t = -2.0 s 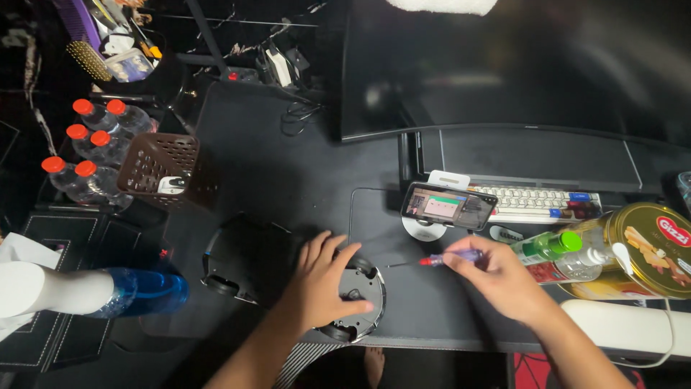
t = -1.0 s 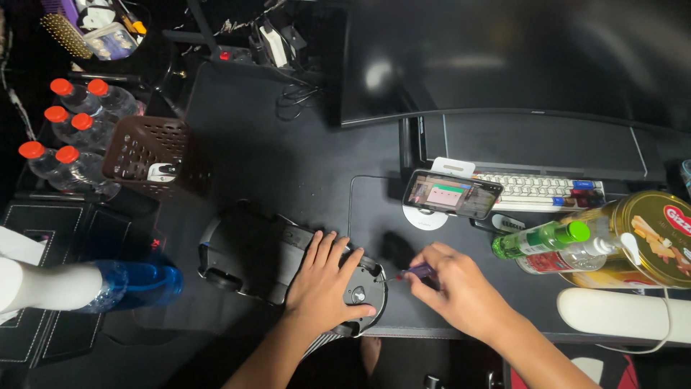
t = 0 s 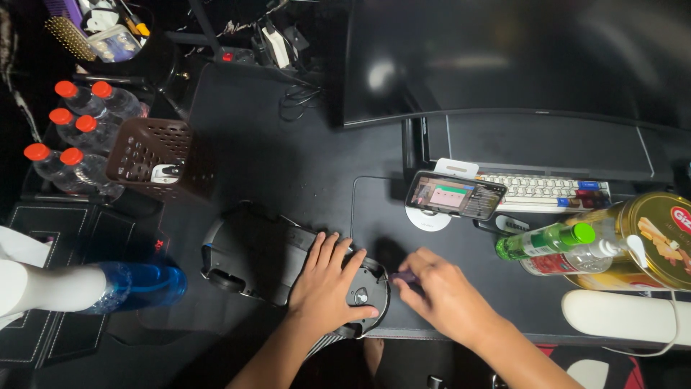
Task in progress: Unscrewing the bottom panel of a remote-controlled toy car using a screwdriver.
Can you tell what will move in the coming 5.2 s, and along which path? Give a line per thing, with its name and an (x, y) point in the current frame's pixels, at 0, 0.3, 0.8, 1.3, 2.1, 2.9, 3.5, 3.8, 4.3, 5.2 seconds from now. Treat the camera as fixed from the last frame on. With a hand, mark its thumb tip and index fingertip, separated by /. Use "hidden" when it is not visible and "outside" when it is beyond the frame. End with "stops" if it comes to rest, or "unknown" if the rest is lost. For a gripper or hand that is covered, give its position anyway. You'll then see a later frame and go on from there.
purple and red screwdriver: (404, 278) (402, 282) (395, 278) (391, 285) (397, 285) hidden hidden hidden (381, 240) (372, 239)
left hand: (377, 316)/(359, 249) (377, 316)/(359, 248) (378, 315)/(361, 248) (379, 314)/(361, 248) (379, 311)/(362, 246) (317, 329)/(363, 245) (336, 320)/(347, 232) (340, 317)/(341, 233) (339, 316)/(345, 242) (338, 311)/(339, 241)
right hand: (399, 285)/(406, 274) (399, 290)/(408, 280) (393, 277)/(410, 273) (392, 289)/(400, 277) (393, 288)/(404, 272) (398, 286)/(394, 266) (388, 262)/(389, 243) (378, 265)/(385, 246) (383, 250)/(400, 244) (371, 243)/(378, 232)

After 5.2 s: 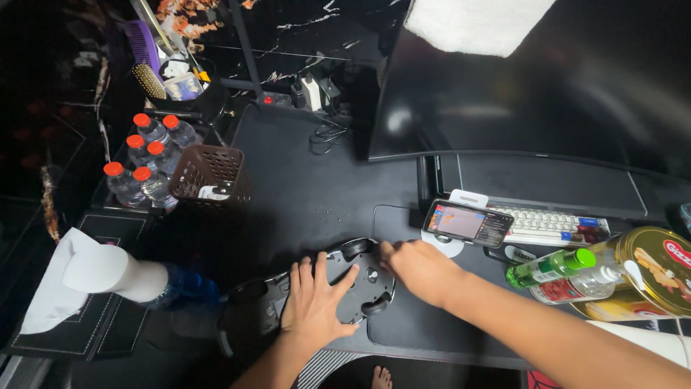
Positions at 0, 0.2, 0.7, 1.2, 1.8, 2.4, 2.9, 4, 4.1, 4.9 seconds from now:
purple and red screwdriver: (387, 259) (388, 253) (397, 238) (406, 221) (395, 213) (399, 212) (408, 217) (424, 240) (435, 254) (451, 293)
tiny screw: hidden hidden hidden hidden hidden hidden (364, 217) (372, 248) (384, 256) (405, 288)
left hand: (352, 326)/(357, 260) (353, 326)/(356, 260) (351, 328)/(354, 261) (326, 249)/(314, 224) (325, 216)/(325, 215) (329, 217)/(326, 217) (361, 219)/(359, 219) (365, 255)/(361, 249) (377, 264)/(373, 258) (401, 294)/(402, 285)
right hand: (386, 263)/(393, 254) (384, 255)/(396, 255) (383, 244)/(401, 256) (400, 221)/(418, 229) (393, 215)/(404, 226) (398, 216)/(404, 220) (406, 220)/(405, 219) (431, 251)/(421, 241) (442, 261)/(432, 253) (453, 298)/(444, 293)

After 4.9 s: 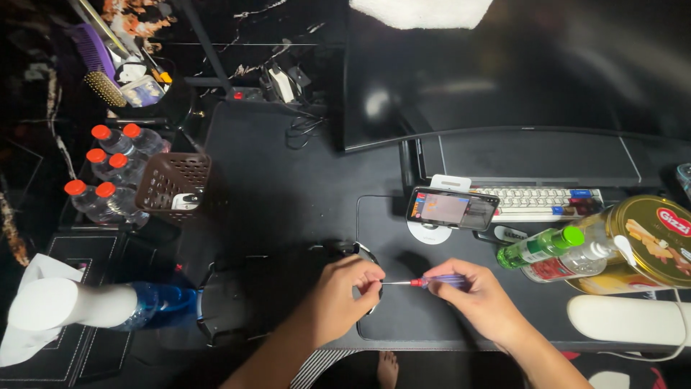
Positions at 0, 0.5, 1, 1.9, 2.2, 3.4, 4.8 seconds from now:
purple and red screwdriver: (432, 282) (430, 283) (413, 276) (396, 282) (389, 284) (373, 291) (373, 294)
left hand: (378, 289)/(379, 280) (383, 287)/(379, 269) (362, 316)/(351, 263) (366, 318)/(351, 263) stops
right hand: (434, 287)/(425, 283) (436, 288)/(425, 285) (414, 288)/(411, 274) (396, 292)/(394, 281) (390, 295)/(387, 284) (375, 298)/(375, 278) (375, 290)/(390, 283)

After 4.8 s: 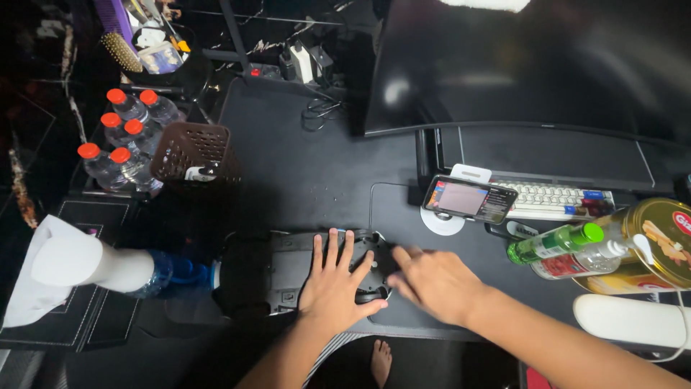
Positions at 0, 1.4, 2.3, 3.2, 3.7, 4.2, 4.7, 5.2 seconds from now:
right hand: (395, 277)/(409, 271) (399, 286)/(399, 272) (406, 285)/(398, 269) (396, 284)/(392, 267) (398, 279)/(404, 270) stops

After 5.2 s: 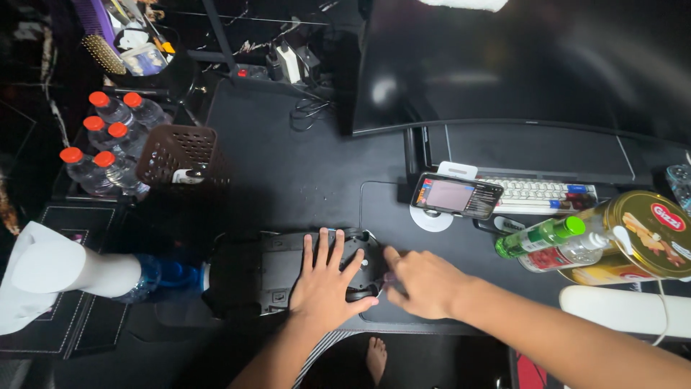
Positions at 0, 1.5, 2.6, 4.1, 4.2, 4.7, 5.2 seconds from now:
purple and red screwdriver: (390, 279) (391, 187) (397, 188) (382, 230) (382, 230) (370, 214) (354, 224)
tiny screw: hidden hidden (348, 201) (334, 231) (335, 230) (331, 230) (323, 237)
left hand: (376, 303)/(360, 248) (303, 216)/(306, 216) (346, 204)/(345, 205) (332, 239)/(331, 232) (332, 238)/(331, 231) (325, 278)/(298, 223) (328, 291)/(295, 236)
right hand: (390, 283)/(397, 270) (388, 183)/(406, 198) (400, 194)/(401, 184) (384, 232)/(378, 235) (384, 231)/(378, 235) (373, 224)/(373, 208) (357, 236)/(356, 218)

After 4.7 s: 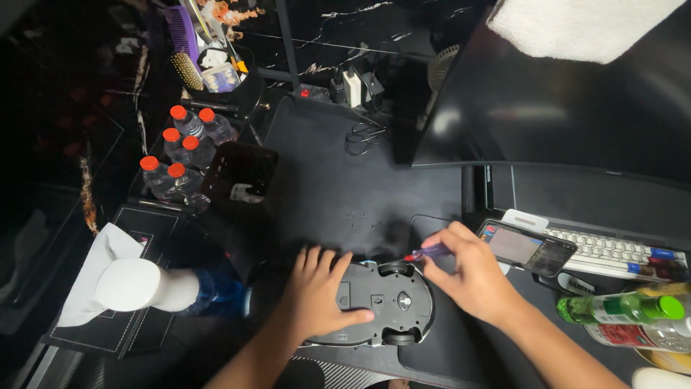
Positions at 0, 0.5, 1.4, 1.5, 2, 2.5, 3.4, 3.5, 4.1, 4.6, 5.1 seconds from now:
purple and red screwdriver: (423, 254) (407, 265) (395, 269) (391, 268) (383, 274) (387, 267) (378, 269) (377, 270) (380, 266) stops
left hand: (370, 315)/(347, 254) (371, 328)/(342, 265) (371, 329)/(340, 264) (371, 329)/(340, 263) (371, 325)/(341, 260) (373, 325)/(341, 265) (374, 324)/(339, 268) (374, 324)/(339, 267) (374, 320)/(338, 264) stops
right hand: (426, 266)/(426, 248) (410, 278)/(410, 259) (401, 282)/(400, 267) (398, 282)/(396, 266) (390, 280)/(391, 257) (386, 264)/(400, 258) (374, 262)/(382, 256) (380, 268)/(372, 245) (386, 261)/(396, 250) (378, 262)/(387, 251) (383, 261)/(400, 254)

